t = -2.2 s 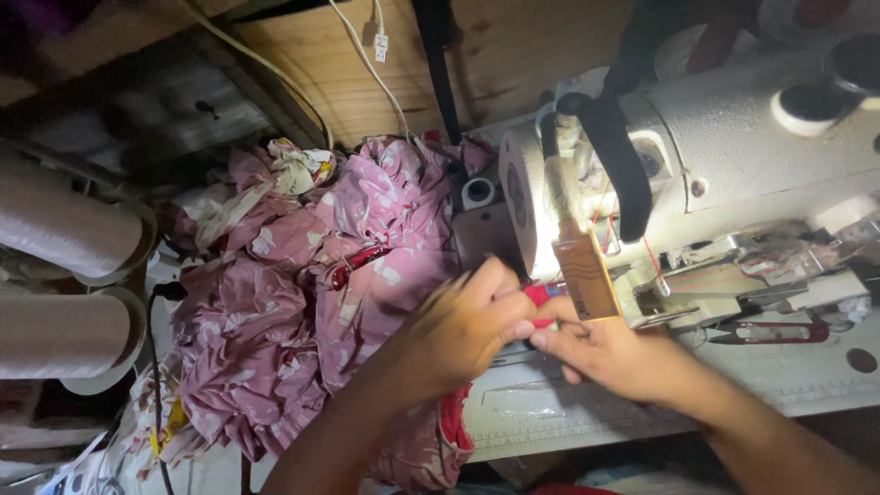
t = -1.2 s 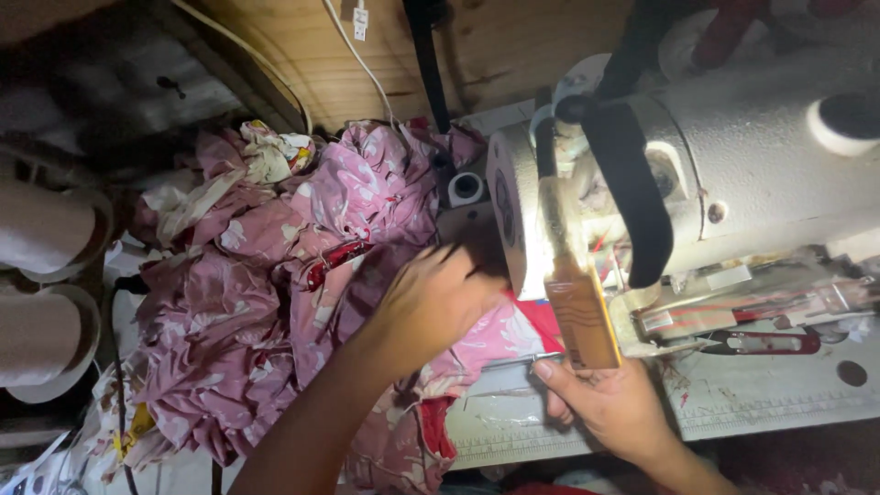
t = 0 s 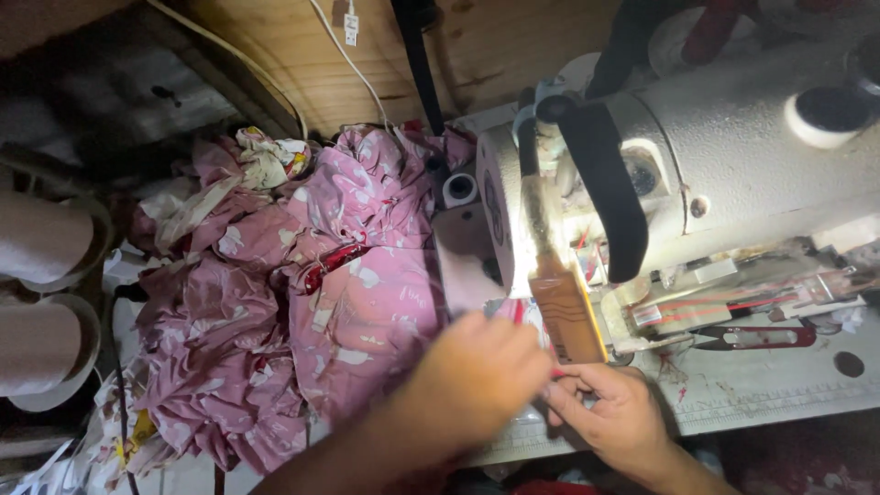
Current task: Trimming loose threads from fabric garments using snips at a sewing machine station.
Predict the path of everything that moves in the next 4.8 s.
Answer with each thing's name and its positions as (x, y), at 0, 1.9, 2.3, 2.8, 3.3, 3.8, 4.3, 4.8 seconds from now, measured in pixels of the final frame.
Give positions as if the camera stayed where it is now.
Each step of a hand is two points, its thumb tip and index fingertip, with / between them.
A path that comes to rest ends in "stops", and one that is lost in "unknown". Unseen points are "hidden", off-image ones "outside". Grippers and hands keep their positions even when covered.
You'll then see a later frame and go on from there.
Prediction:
red-handled thread snips: (756, 337) (756, 337) (753, 333) (652, 382) (505, 362) (559, 374) (576, 412) (534, 423)
pink printed garment with red trim: (369, 330) (385, 327) (401, 330) (361, 347) (368, 339) (376, 346) (373, 354) (367, 355)
left hand: (541, 369)/(525, 371) (504, 269)/(502, 270) (402, 232)/(400, 204) (513, 405)/(458, 368) (448, 384)/(448, 400) (485, 420)/(479, 405) (491, 393)/(487, 402) (486, 414)/(485, 416)
right hand: (548, 388)/(546, 376) (871, 420)/(878, 409) (738, 355)/(720, 320) (635, 363)/(636, 334) (498, 366)/(506, 340) (526, 365)/(527, 383) (555, 421)/(565, 369) (520, 414)/(523, 395)

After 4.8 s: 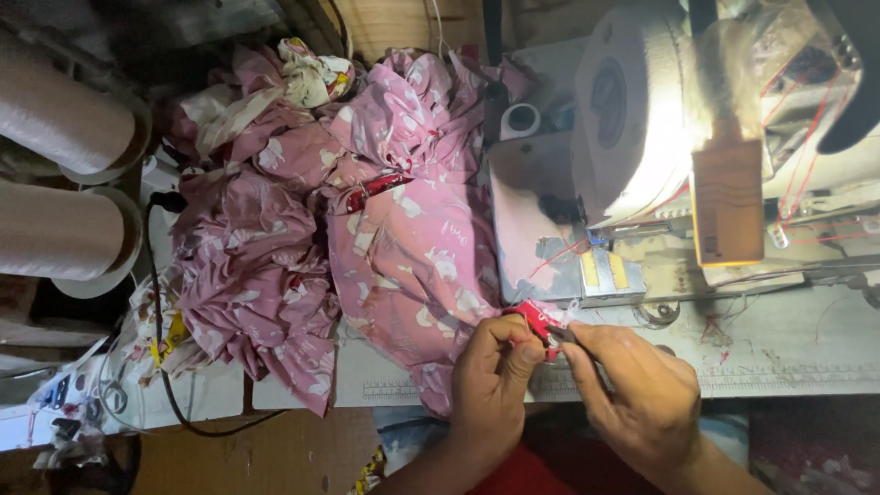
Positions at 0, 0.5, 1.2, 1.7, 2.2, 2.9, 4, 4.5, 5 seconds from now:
red-handled thread snips: (588, 355) (585, 354) (625, 369) (633, 364) (704, 371) (748, 400) (617, 411) (698, 355) (707, 330)
pink printed garment with red trim: (413, 275) (416, 278) (415, 279) (414, 281) (422, 302) (432, 292) (441, 273) (434, 274) (362, 361)
left hand: (533, 344)/(529, 348) (539, 349)/(510, 338) (547, 350)/(557, 333) (545, 344)/(548, 341) (566, 435)/(566, 427) (404, 431)/(400, 433) (577, 436)/(577, 380) (579, 443)/(596, 389) (245, 358)/(268, 321)
right hand: (568, 348)/(572, 330) (581, 371)/(577, 350) (593, 348)/(588, 357) (604, 371)/(634, 334) (672, 387)/(675, 348) (708, 398)/(737, 375) (614, 426)/(626, 409) (643, 378)/(673, 331) (602, 475)/(590, 461)

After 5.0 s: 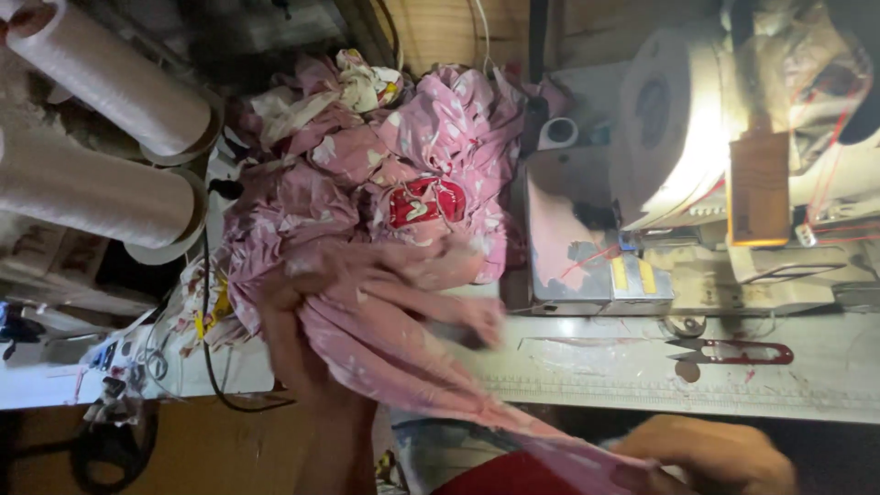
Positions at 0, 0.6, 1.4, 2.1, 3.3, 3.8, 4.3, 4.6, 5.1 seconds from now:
pink printed garment with red trim: (406, 337) (445, 288) (456, 279) (448, 272) (452, 249) (451, 241) (446, 245) (448, 240) (480, 256)
left hand: (309, 318)/(327, 291) (585, 409)/(577, 400) (541, 430)/(534, 415) (541, 420)/(543, 396) (607, 229)/(581, 241) (593, 216)/(601, 181) (607, 231)/(602, 167) (588, 199)/(600, 147) (584, 209)/(600, 196)
right hand: (625, 469)/(612, 457) (610, 401)/(589, 413) (612, 422)/(596, 414) (580, 429)/(572, 394) (631, 298)/(624, 351) (637, 308)/(622, 341) (626, 301)/(652, 283) (631, 297)/(638, 278) (661, 295)/(670, 350)

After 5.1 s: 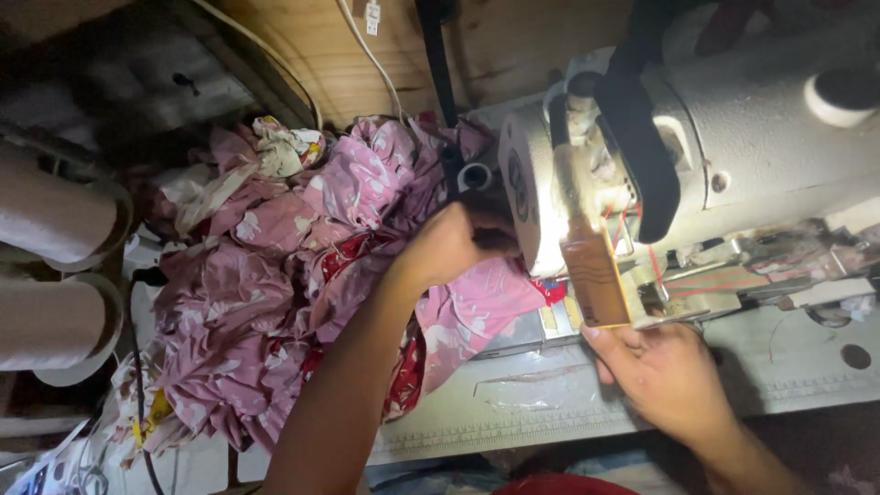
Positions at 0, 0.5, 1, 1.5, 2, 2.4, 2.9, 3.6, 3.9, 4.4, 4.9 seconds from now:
pink printed garment with red trim: (419, 313) (393, 309) (391, 305) (375, 307) stops
left hand: (510, 254)/(523, 239) (515, 296)/(516, 296) (522, 300)/(509, 285) (549, 323)/(539, 311) (573, 356)/(568, 342) (533, 313)/(533, 284) (540, 339)/(528, 331) (560, 355)/(539, 342) (559, 352)/(562, 341) (535, 308)/(529, 299) (553, 353)/(536, 354)
right hand: (592, 331)/(610, 383) (578, 327)/(596, 367) (555, 312)/(559, 320) (544, 329)/(533, 334) (561, 378)/(552, 373) (552, 383)/(548, 378) (550, 351)/(546, 359) (538, 359)/(539, 369) (554, 388)/(549, 383) (548, 377)/(546, 374) (553, 363)/(547, 346)

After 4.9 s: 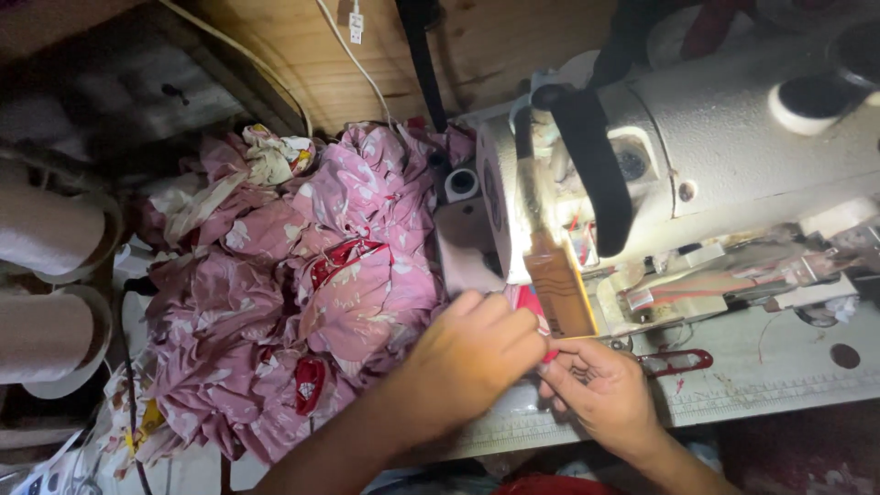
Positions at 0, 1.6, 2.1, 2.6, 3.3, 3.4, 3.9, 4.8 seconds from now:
red-handled thread snips: (663, 363) (663, 363) (663, 363) (663, 363) (662, 375) (667, 373) (544, 365) (570, 379)
pink printed garment with red trim: (369, 311) (371, 313) (374, 322) (369, 312) (363, 330) (364, 324) (365, 324) (371, 336)
left hand: (539, 357)/(522, 358) (505, 275)/(502, 272) (526, 270)/(512, 276) (460, 203)/(448, 179) (424, 331)/(444, 326) (425, 331)/(429, 315) (458, 356)/(452, 370) (506, 407)/(491, 376)

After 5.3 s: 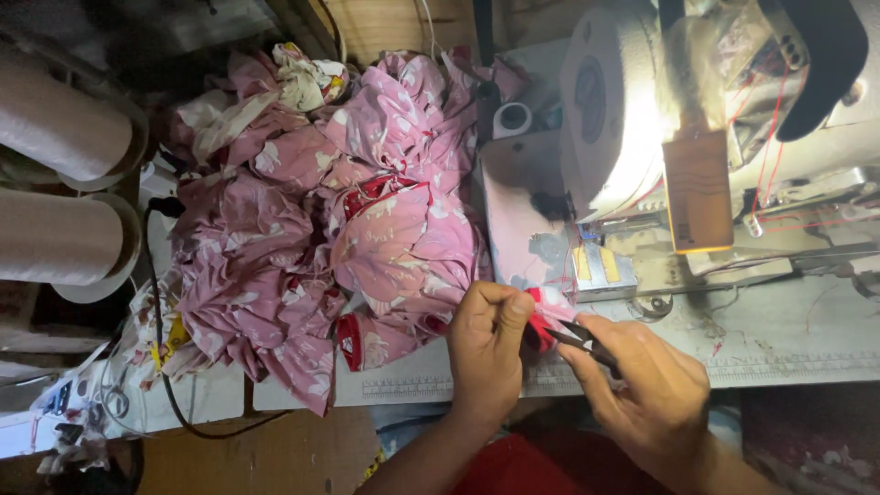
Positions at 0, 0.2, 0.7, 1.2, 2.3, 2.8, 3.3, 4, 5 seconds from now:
red-handled thread snips: (594, 346) (581, 332) (573, 320) (631, 322) (600, 341) (749, 324) (778, 328) stops
pink printed garment with red trim: (406, 268) (405, 266) (404, 263) (402, 265) (403, 276) (418, 275) (526, 437) (477, 346) (450, 300)
left hand: (522, 295)/(519, 304) (519, 295)/(522, 301) (530, 305)/(533, 312) (517, 313)/(532, 307) (563, 336)/(571, 341) (367, 299)/(357, 300) unknown
right hand: (566, 347)/(583, 320) (562, 335)/(578, 312) (566, 328)/(573, 305) (589, 322)/(579, 340) (600, 351)/(605, 333) (735, 348)/(733, 315) outside/(562, 481) (597, 431)/(583, 425) (601, 375)/(582, 373)

